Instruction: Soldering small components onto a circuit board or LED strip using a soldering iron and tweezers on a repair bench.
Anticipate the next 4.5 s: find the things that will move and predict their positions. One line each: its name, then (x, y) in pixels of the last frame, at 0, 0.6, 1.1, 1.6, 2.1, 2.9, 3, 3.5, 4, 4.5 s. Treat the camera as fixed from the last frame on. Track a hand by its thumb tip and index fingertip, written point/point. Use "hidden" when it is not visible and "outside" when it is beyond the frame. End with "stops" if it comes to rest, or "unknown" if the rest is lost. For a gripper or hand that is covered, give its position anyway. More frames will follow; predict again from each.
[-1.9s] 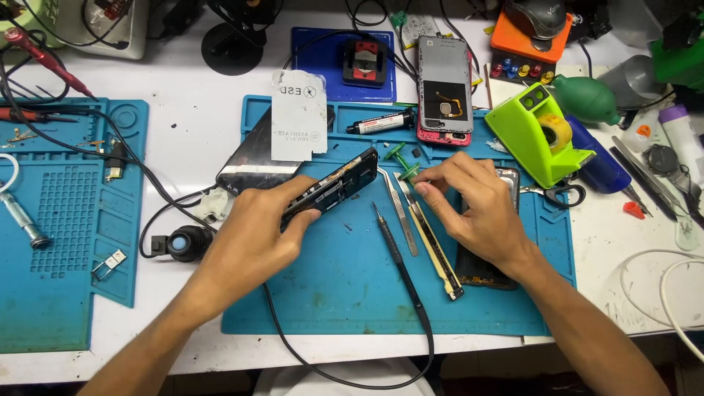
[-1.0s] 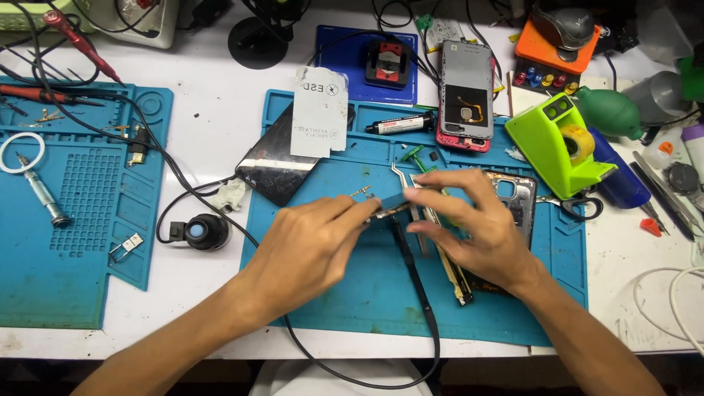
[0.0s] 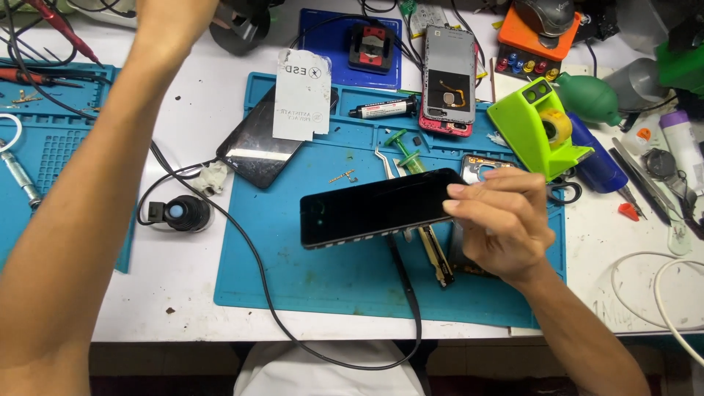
black smartphone without back cover: (385, 208) (411, 179) (409, 184) (384, 211) (385, 206) (273, 196) (276, 190) (287, 189) (280, 192) (286, 234)
dark folding phone stand with round base: (240, 22) (291, 198) (316, 203) (311, 177) (310, 180) (300, 167) (303, 163) (303, 163) (303, 163) (300, 192)
left hand: outside/(186, 16) (298, 173)/(297, 190) (318, 183)/(326, 185) (312, 200)/(331, 185) (311, 183)/(292, 203) (283, 179)/(286, 166) (299, 202)/(299, 157) (300, 204)/(297, 172) (304, 212)/(300, 198) (284, 160)/(311, 150)
right hand: (455, 205)/(454, 205) (489, 173)/(495, 180) (477, 173)/(488, 174) (444, 195)/(449, 185) (448, 194)/(457, 180) (337, 200)/(336, 183) (338, 196)/(339, 177) (333, 201)/(329, 161) (326, 204)/(320, 176) (334, 228)/(321, 216)

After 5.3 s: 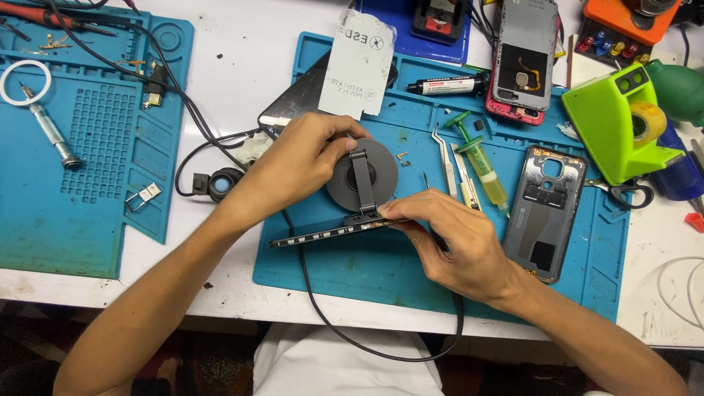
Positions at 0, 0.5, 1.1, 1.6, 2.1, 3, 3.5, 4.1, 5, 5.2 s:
black smartphone without back cover: (348, 229) (344, 206) (346, 193) (354, 188) (370, 221) (352, 200) (349, 191) (343, 195) stops
dark folding phone stand with round base: (362, 181) (359, 172) (354, 163) stops
black corded soldering iron: (458, 301) (458, 301) (458, 301) (458, 301) (458, 301) (484, 228) (511, 232) (508, 235) (486, 228) (481, 222)
left hand: (355, 140)/(370, 146) (351, 151)/(369, 134) (323, 210)/(305, 209) (310, 210)/(289, 166) (369, 232)/(348, 223) (349, 210)/(331, 199) (345, 200)/(335, 175) (400, 253)/(400, 245) (401, 257)/(400, 263) (399, 253)/(398, 261)
right hand: (397, 223)/(388, 215) (393, 206)/(388, 175) (393, 193)/(389, 174) (468, 204)/(479, 189) (432, 253)/(425, 222) (460, 258)/(444, 237) (489, 255)/(466, 235) (444, 228)/(464, 231) (460, 211)/(449, 208) (454, 202)/(453, 206)

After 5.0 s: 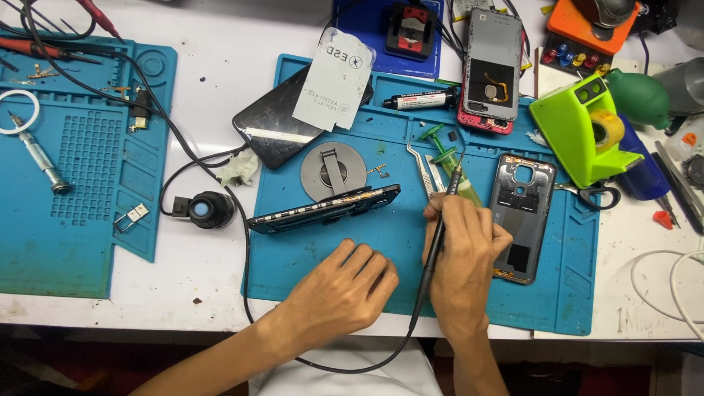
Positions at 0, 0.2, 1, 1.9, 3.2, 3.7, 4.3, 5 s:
black corded soldering iron: (437, 240) (434, 235) (463, 306) (493, 293) (482, 282) (483, 281) (490, 283) (407, 230)
curved metal tweezers: (427, 187) (425, 187) (416, 285) (348, 256) (356, 236) (356, 236) (345, 254) (252, 199)
left hand: (382, 264)/(381, 270) (379, 261)/(380, 268) (415, 290)/(419, 270) (384, 258)/(375, 245) (385, 234)/(374, 225) (386, 235)/(373, 226) (380, 249)/(366, 242) (313, 197)/(296, 179)
right hand: (437, 218)/(426, 215) (431, 210)/(430, 213) (423, 308)/(447, 321) (483, 317)/(462, 291) (461, 303)/(446, 283) (459, 301)/(445, 284) (484, 299)/(485, 263) (395, 244)/(401, 227)

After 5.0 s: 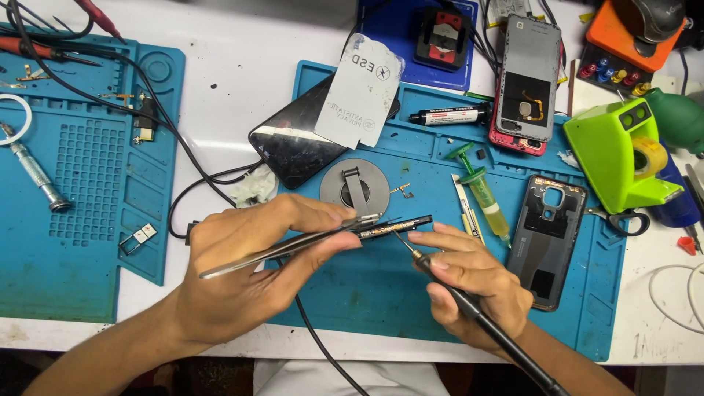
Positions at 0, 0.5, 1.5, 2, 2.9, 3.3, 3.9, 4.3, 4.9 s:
black corded soldering iron: (484, 321) (463, 306) (456, 314) (460, 313) (463, 310) (473, 307) (465, 307) stops
curved metal tweezers: (286, 249) (287, 262) (287, 259) (288, 255) (288, 255) (291, 254) (296, 258) (300, 268) (299, 272)
left hand: (354, 248)/(336, 228) (349, 254)/(332, 245) (348, 253)/(329, 239) (347, 255)/(330, 240) (347, 254)/(333, 240) (349, 253)/(334, 239) (354, 254)/(338, 239) (358, 257)/(343, 245) (357, 262)/(342, 246)
right hand: (434, 288)/(440, 269) (422, 281)/(423, 262) (406, 279)/(408, 265) (409, 272)/(408, 265) (408, 271)/(406, 263) (425, 274)/(419, 264) (416, 279)/(415, 261) stops

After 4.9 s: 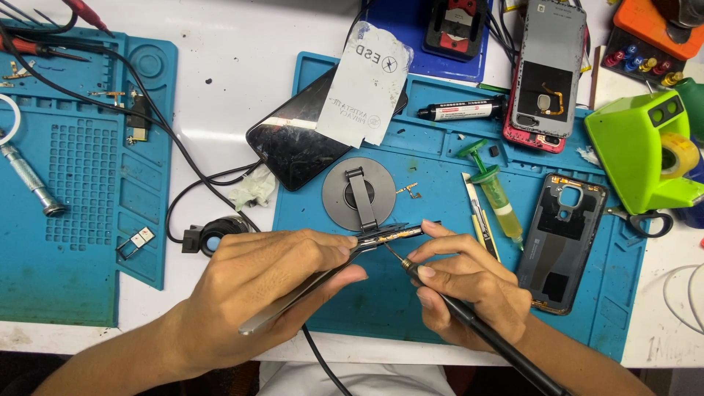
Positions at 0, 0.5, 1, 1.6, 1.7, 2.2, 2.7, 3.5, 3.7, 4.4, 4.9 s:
black corded soldering iron: (480, 327) (480, 327) (481, 326) (481, 327) (481, 327) (481, 327) (481, 328) (487, 330) (489, 330) (503, 321) (504, 323)
curved metal tweezers: (299, 293) (297, 291) (300, 311) (299, 313) (299, 314) (299, 304) (299, 302) (295, 302) (295, 296) (294, 287) (293, 289)

